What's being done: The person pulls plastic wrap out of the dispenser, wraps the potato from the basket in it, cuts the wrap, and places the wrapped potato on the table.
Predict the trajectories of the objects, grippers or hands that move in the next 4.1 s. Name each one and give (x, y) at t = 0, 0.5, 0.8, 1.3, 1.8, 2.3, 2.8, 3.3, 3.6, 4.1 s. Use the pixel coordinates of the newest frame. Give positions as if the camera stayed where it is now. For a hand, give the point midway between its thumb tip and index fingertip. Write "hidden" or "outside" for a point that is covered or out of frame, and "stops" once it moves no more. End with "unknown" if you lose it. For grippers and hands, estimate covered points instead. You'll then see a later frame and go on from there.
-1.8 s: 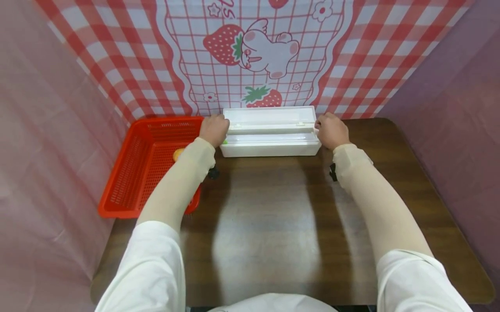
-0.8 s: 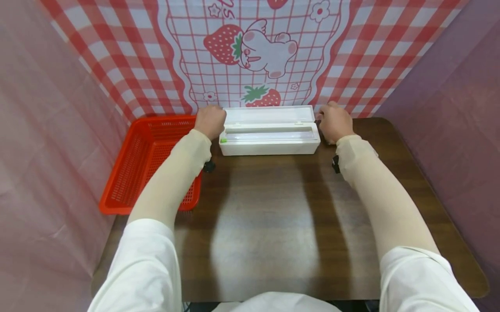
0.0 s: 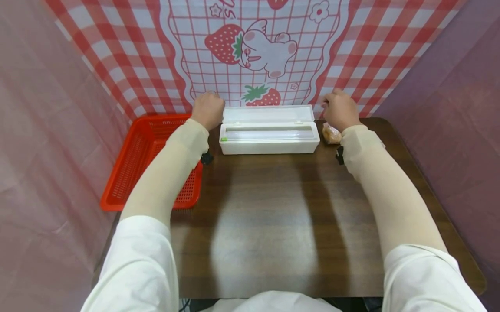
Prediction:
clear plastic wrap sheet: (271, 119) (271, 115) (271, 113) (273, 109) (273, 105) (274, 99) (274, 94) (275, 88) (276, 83) (276, 78)
left hand: (223, 109) (222, 101) (221, 99) (219, 92) (217, 82) (216, 72) (214, 62) (212, 52) (210, 40) (211, 8)
right hand: (327, 105) (329, 97) (331, 92) (335, 85) (341, 76) (346, 65) (351, 53) (358, 40) (361, 31) unknown

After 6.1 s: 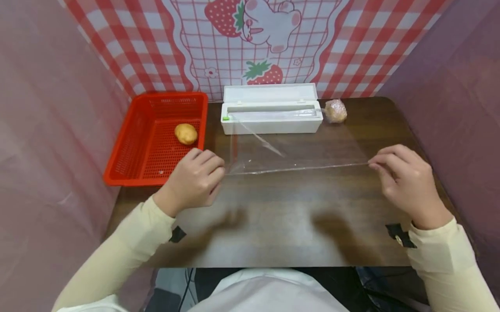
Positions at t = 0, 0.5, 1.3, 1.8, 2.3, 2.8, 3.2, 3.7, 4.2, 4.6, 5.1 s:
clear plastic wrap sheet: (284, 146) (282, 163) (277, 168) stops
left hand: (228, 174) (236, 202) (234, 215) (234, 216) stops
right hand: (374, 163) (348, 201) (333, 214) (332, 216) (332, 217) (333, 217) stops

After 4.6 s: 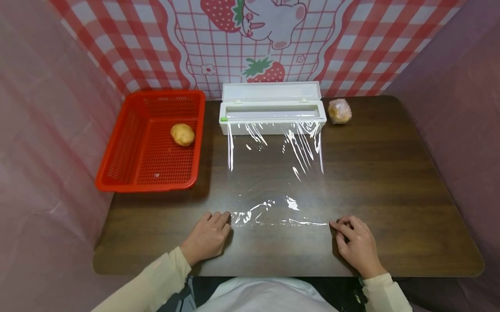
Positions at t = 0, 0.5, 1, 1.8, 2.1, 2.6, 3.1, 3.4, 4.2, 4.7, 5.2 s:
left hand: (231, 226) (231, 226) (230, 226) (229, 227) (228, 219) (209, 169) (191, 150) (182, 146) (178, 138) (179, 135) (185, 130)

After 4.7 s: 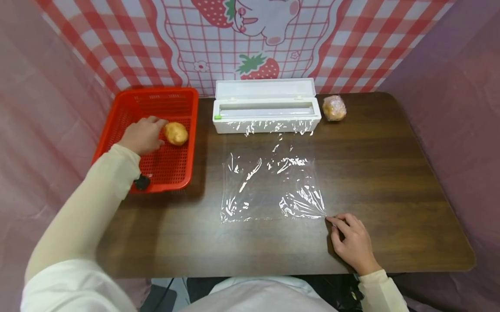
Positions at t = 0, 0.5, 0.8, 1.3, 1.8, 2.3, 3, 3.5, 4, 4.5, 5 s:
yellow potato: (176, 133) (176, 133) (176, 133) (179, 134) (179, 133) (181, 132) (171, 126) (174, 125) (190, 124) (206, 130) (226, 143)
left hand: (172, 133) (178, 128) (180, 128) (180, 132) (180, 135) (184, 135) (174, 129) (178, 127) (192, 124) (208, 131) (230, 145)

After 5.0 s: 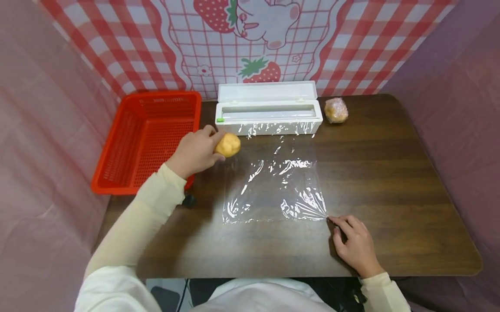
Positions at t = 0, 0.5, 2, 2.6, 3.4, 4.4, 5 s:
yellow potato: (227, 145) (244, 159) (272, 187) (276, 190) stops
left hand: (231, 147) (247, 159) (276, 187) (280, 190) (280, 190) (269, 195) (252, 217)
right hand: (337, 223) (337, 223) (337, 222) (315, 204) (283, 191) (293, 218) (294, 214)

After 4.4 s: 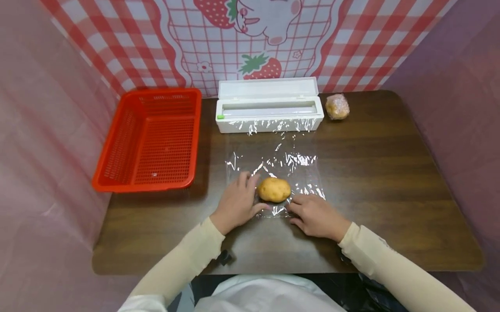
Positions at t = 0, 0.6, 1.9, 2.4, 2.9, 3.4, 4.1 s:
left hand: (270, 193) (253, 214) (256, 195) (261, 193) (259, 191) (259, 191) (261, 187)
right hand: (294, 215) (296, 212) (299, 201) (295, 196) (298, 192) (291, 190) (278, 192)

